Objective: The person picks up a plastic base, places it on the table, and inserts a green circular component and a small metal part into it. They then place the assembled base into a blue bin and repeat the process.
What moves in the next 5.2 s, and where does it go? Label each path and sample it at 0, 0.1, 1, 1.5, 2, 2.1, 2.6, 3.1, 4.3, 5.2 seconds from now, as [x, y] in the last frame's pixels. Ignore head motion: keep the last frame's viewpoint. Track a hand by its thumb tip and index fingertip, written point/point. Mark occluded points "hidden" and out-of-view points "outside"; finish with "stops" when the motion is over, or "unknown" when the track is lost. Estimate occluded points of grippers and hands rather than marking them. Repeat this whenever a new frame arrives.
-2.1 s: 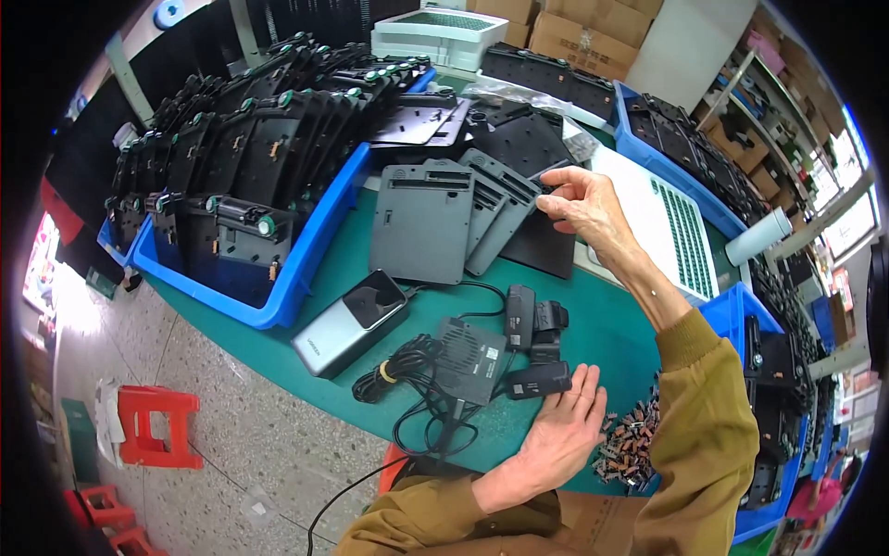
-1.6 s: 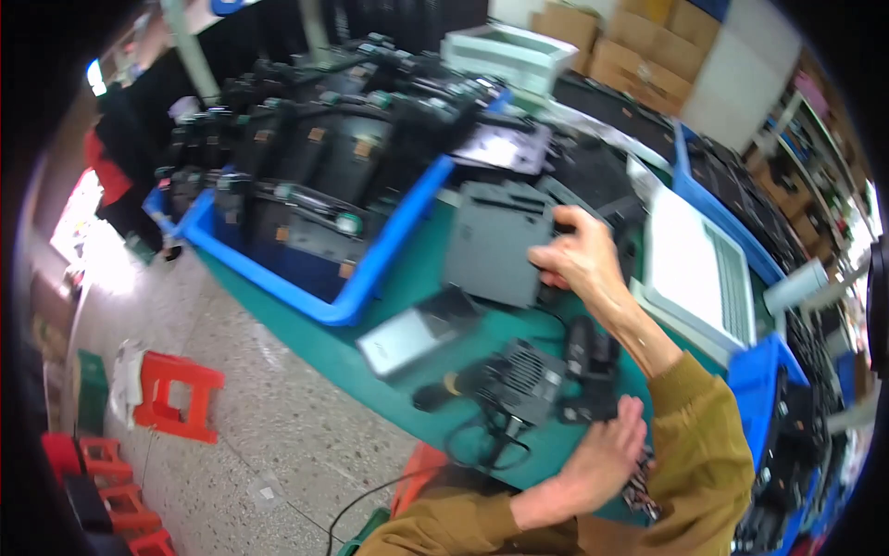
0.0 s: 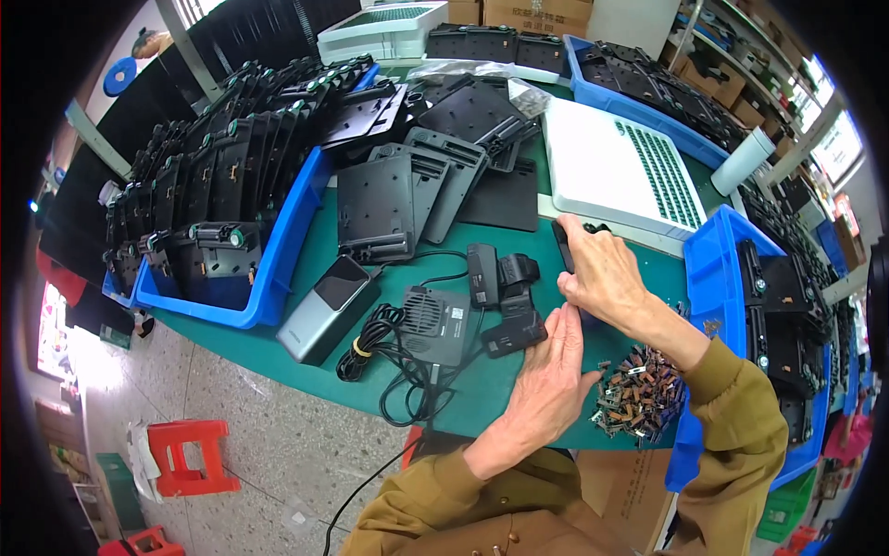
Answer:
black plastic base: [567, 250] [578, 259] [597, 286] stops
green circular component: hidden hidden hidden hidden hidden hidden [627, 132] [628, 186] [618, 246] [617, 247]
left hand: [591, 377]/[570, 309] [590, 376]/[574, 310] [587, 384]/[578, 332] [582, 393]/[574, 338] [580, 402]/[576, 345] [580, 402]/[575, 345] [582, 405]/[577, 349] [589, 391]/[580, 334] [585, 385]/[576, 331] unknown
right hand: [572, 274]/[569, 233] [566, 274]/[566, 227] [623, 263]/[620, 239] [672, 192]/[667, 180] [634, 140]/[629, 132] [629, 139]/[623, 131] [631, 138]/[632, 132] [640, 188]/[633, 180] [623, 253]/[623, 243] [623, 249]/[621, 242]

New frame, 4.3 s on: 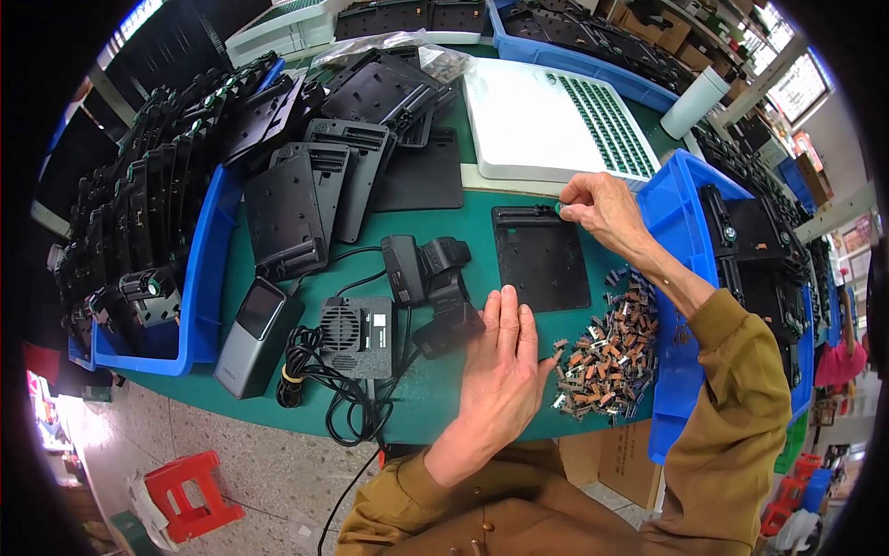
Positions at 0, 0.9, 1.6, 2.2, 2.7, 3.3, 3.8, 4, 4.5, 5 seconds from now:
small copper and metal part: hidden hidden hidden hidden [602, 283] [601, 280] [583, 244] [580, 244] [573, 237] [574, 255]
right hand: [567, 214]/[566, 203] [567, 210]/[564, 202] [613, 240]/[606, 221] [615, 288]/[608, 269] [608, 276]/[607, 263] [608, 271]/[607, 261] [588, 248]/[584, 240] [587, 250]/[581, 239] [591, 247]/[575, 234] [587, 249]/[577, 242]

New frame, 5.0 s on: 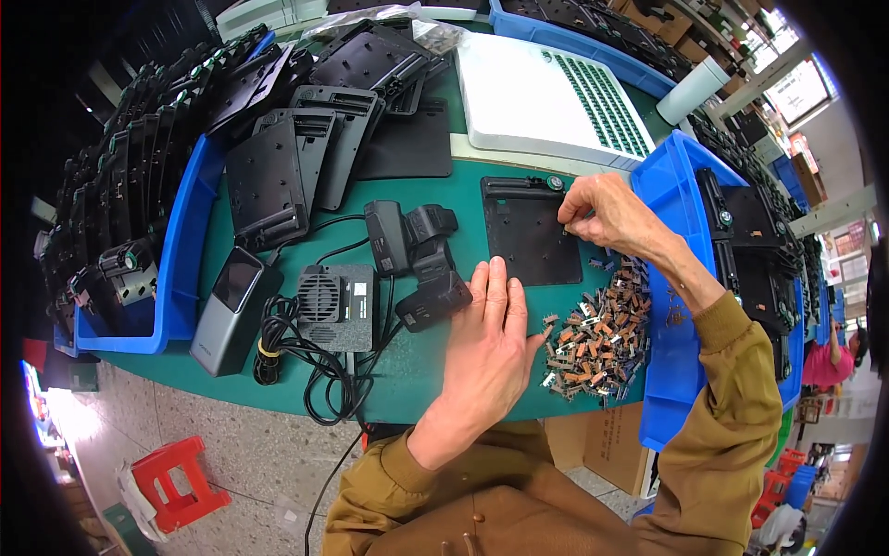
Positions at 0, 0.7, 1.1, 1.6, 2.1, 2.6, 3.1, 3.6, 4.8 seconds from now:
black plastic base: [531, 231] [531, 231] [531, 231] [531, 231] [531, 231] [531, 231] [540, 230] [792, 248] [759, 362]
small copper and metal part: [565, 231] [556, 227] [559, 227] [563, 227] [566, 227] [566, 227] [566, 227] [756, 235] hidden
right hand: [580, 225]/[569, 218] [567, 222]/[565, 211] [584, 235]/[580, 225] [583, 232]/[581, 224] [585, 204]/[585, 197] [565, 198]/[557, 172] [566, 200]/[549, 169] [817, 271]/[824, 241] [778, 374]/[783, 364]

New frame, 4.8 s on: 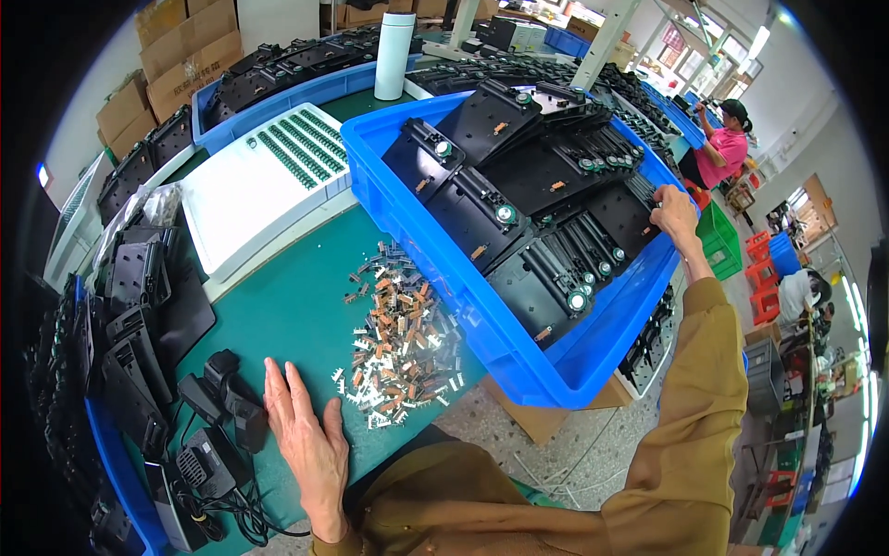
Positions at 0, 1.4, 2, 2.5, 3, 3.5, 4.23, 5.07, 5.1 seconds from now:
black plastic base: [135, 396] [135, 396] [135, 411] [104, 342] [230, 325] [273, 332] [280, 303] [283, 310] [283, 310]
left hand: [328, 405]/[285, 367] [364, 381]/[325, 355] [358, 386]/[326, 359] [364, 384]/[323, 358] [341, 381]/[265, 350] [290, 363]/[240, 336] [334, 372]/[295, 331] [361, 380]/[323, 348] [362, 384]/[324, 351]
right hand: [658, 212]/[657, 199] [150, 373]/[127, 352] [177, 404]/[157, 406] [156, 333]/[146, 304] [272, 329]/[279, 326] [291, 274]/[265, 239] [296, 266]/[289, 244] [277, 143]/[274, 141] [275, 143]/[272, 141]

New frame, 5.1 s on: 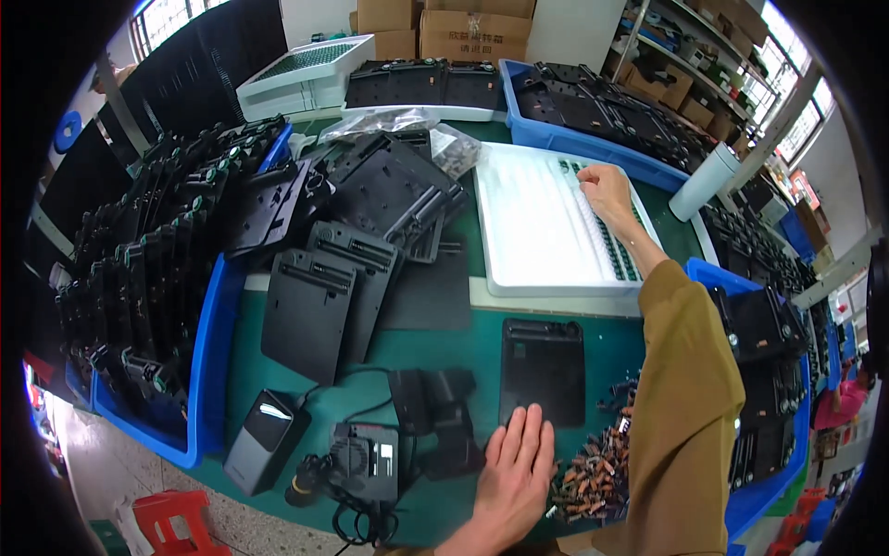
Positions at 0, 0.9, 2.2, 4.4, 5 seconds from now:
green circular component: hidden [562, 164] [572, 326] [565, 328] [565, 330]
right hand: [579, 186]/[574, 179] [570, 168]/[569, 162] [570, 324]/[574, 308] [568, 325]/[569, 309] [572, 322]/[566, 311]

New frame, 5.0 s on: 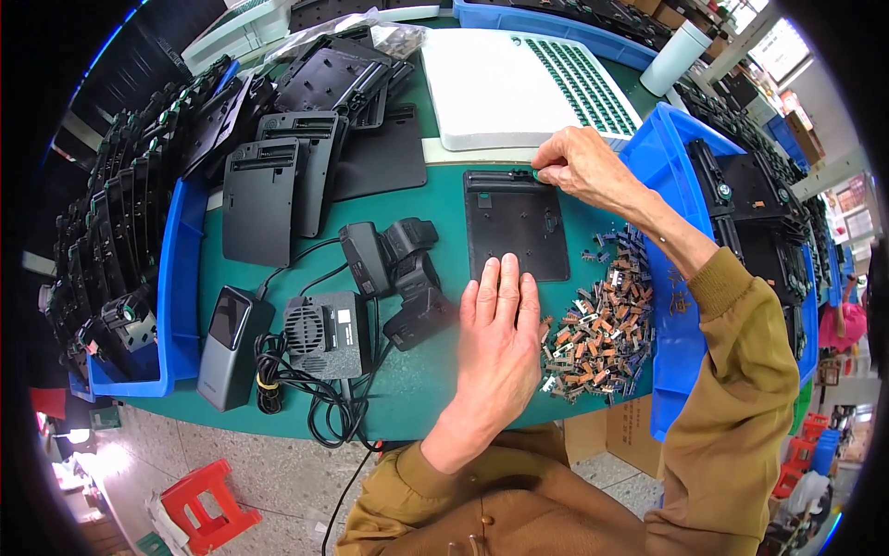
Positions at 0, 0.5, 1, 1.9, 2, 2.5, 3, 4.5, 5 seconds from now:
green circular component: hidden hidden hidden [522, 46] [524, 47] [533, 80] [564, 195] hidden hidden
left hand: [537, 326]/[525, 279] [539, 325]/[526, 277] [541, 334]/[528, 285] [537, 349]/[532, 304] [537, 348]/[533, 304] [543, 339]/[533, 289] [532, 329]/[524, 279] unknown
right hand: [546, 175]/[539, 166] [553, 166]/[544, 160] [580, 82]/[576, 74] [528, 45]/[523, 42] [528, 45]/[525, 42] [530, 78]/[529, 73] [571, 197]/[563, 188] [572, 236]/[562, 218] [571, 229]/[557, 210]

